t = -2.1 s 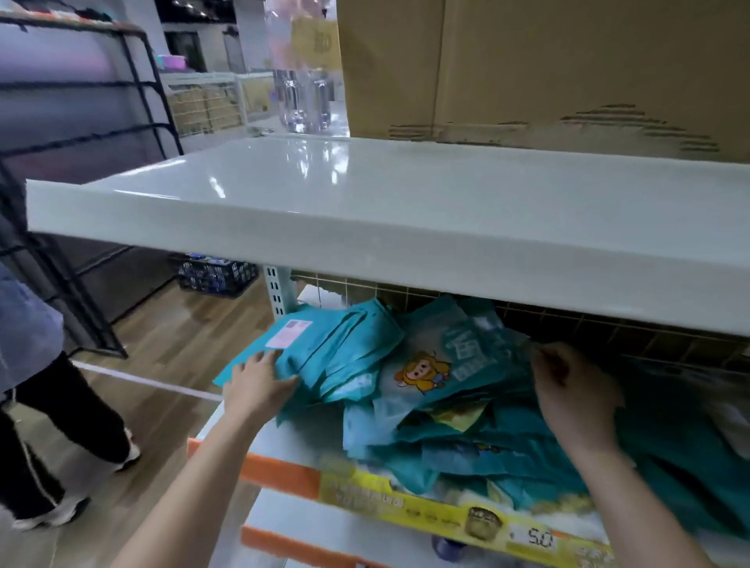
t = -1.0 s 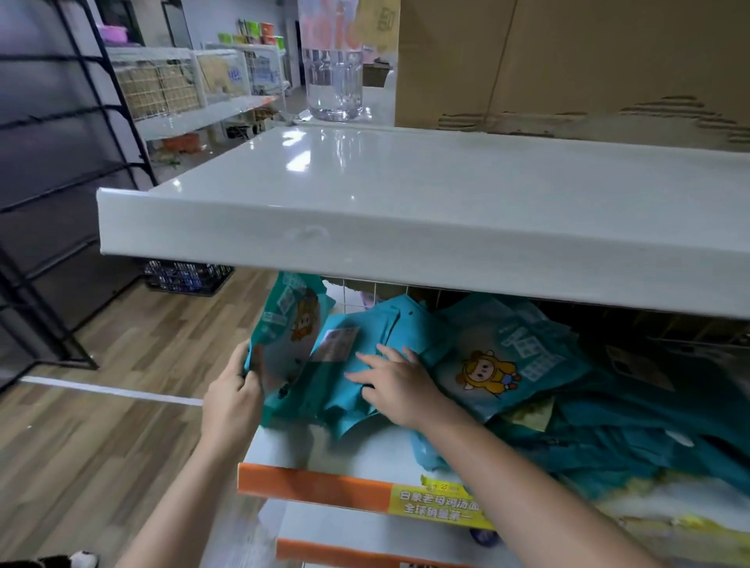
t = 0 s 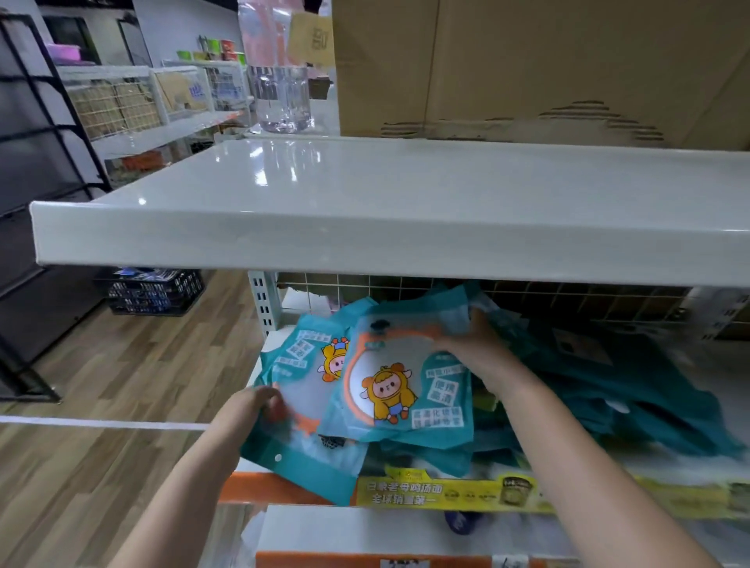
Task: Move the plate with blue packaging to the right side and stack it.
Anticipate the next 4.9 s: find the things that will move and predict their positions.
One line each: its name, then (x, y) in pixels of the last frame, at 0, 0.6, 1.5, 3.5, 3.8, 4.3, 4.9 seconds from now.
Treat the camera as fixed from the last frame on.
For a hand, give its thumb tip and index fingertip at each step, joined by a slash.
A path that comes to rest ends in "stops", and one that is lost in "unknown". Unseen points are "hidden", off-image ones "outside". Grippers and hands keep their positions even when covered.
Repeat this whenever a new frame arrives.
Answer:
teal packet with orange crab-shaped plate: (307, 398) (337, 359) (654, 413) outside outside outside outside
teal packet with orange cat-eared plate: (401, 372) (453, 360) outside outside outside outside outside
left hand: (280, 392)/(283, 404) (322, 366)/(318, 363) (710, 421)/(633, 400) outside outside outside outside
right hand: (426, 340)/(438, 325) (495, 349)/(501, 327) outside outside outside outside outside

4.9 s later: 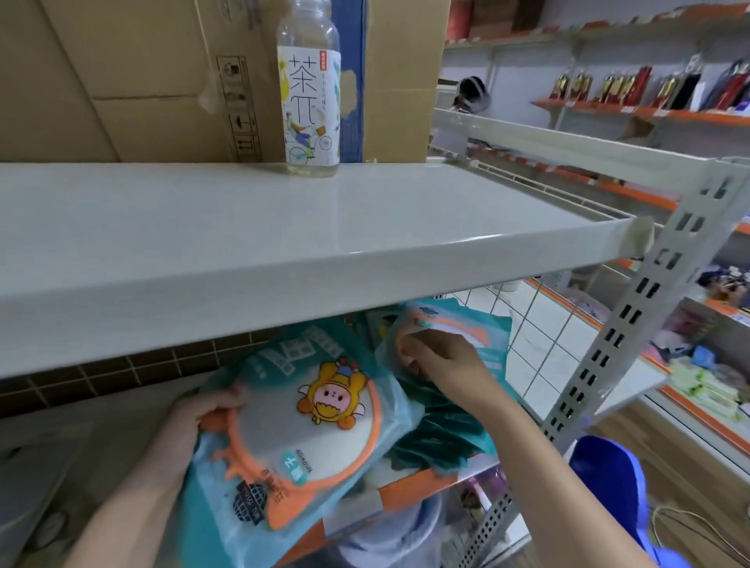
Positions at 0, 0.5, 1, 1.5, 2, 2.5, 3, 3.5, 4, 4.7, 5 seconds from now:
teal packet with orange crab-shaped plate: (299, 436) (405, 344) (427, 346) (419, 344) stops
left hand: (246, 401)/(257, 397) (291, 357)/(294, 365) (257, 406)/(268, 410) (167, 516)/(180, 519) outside unknown
right hand: (405, 335)/(397, 340) (464, 329)/(460, 331) (481, 338)/(503, 326) (363, 393)/(359, 397) (139, 543)/(136, 544) outside outside outside unknown

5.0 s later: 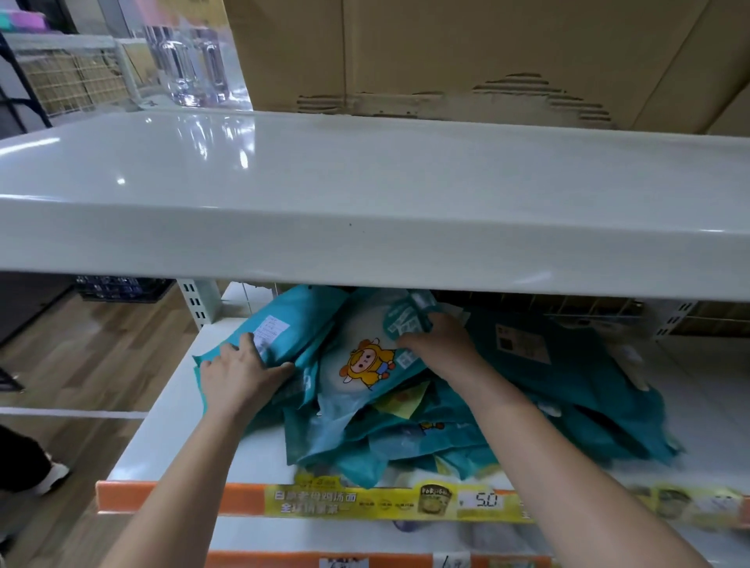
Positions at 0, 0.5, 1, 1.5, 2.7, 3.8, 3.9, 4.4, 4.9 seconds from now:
teal packet with dark spiky-rimmed plate: (275, 337) (282, 344) (292, 341) (263, 338) (679, 433) outside outside outside outside
teal packet with pale round plate: (375, 351) (406, 344) (426, 344) (454, 355) outside outside outside outside outside
left hand: (292, 361)/(251, 345) (271, 386)/(258, 359) (264, 358)/(267, 332) (232, 345)/(232, 342) (684, 443)/(644, 420) outside outside outside outside
right hand: (391, 339)/(402, 333) (445, 325)/(451, 322) (464, 343)/(471, 336) (500, 362)/(505, 352) outside outside outside outside outside

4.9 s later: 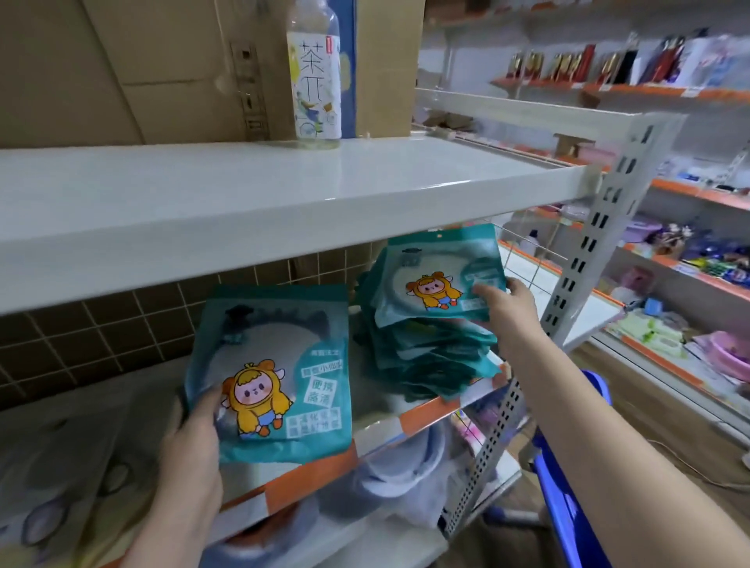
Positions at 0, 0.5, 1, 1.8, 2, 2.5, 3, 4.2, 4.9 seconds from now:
teal packet with dark spiky-rimmed plate: (273, 375) (340, 314) (426, 279) stops
left hand: (217, 384)/(225, 392) (290, 312)/(294, 308) (406, 277)/(387, 282) (317, 357)/(323, 372) (241, 437)/(247, 460) outside unknown
right hand: (476, 287)/(484, 281) (478, 301)/(478, 295) (509, 311)/(498, 299) (480, 331)/(473, 328) (435, 362)/(432, 371) (280, 477)/(271, 491) outside outside outside

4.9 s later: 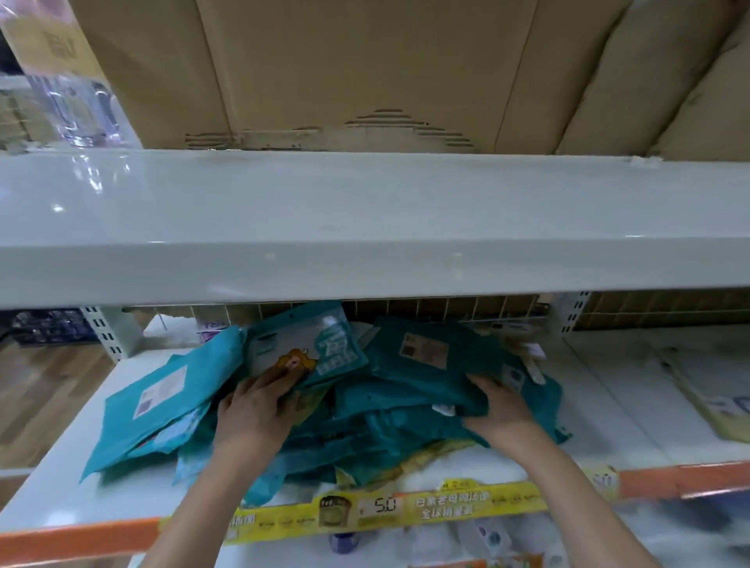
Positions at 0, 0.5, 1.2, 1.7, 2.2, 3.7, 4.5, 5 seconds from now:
teal packet with white round plate: (302, 348) (339, 378) (333, 386) (348, 397) (318, 376) (721, 465) outside outside
teal packet with orange-rimmed plate: (428, 357) (459, 374) (448, 390) (441, 403) (472, 371) outside outside outside
left hand: (303, 386)/(302, 359) (327, 398)/(334, 394) (331, 400)/(277, 392) (337, 413)/(311, 409) (308, 387)/(287, 375) (685, 465)/(653, 441) outside unknown
right hand: (460, 414)/(465, 372) (477, 413)/(498, 427) (499, 375)/(495, 389) (485, 421)/(468, 368) (519, 387)/(508, 359) outside outside unknown

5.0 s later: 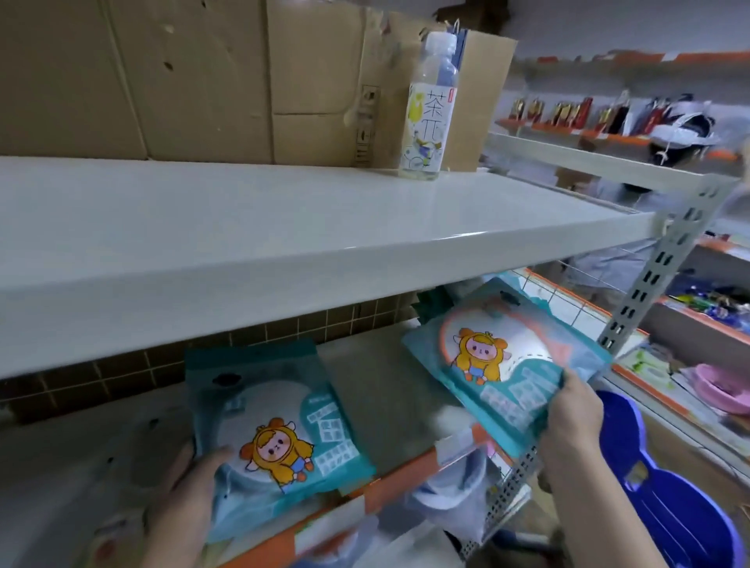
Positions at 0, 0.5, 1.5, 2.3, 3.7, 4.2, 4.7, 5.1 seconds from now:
teal packet with white round plate: (295, 462) (382, 417) (521, 290) (531, 285) hidden hidden hidden hidden
teal packet with orange-rimmed plate: (478, 375) (505, 290) hidden hidden hidden hidden hidden hidden

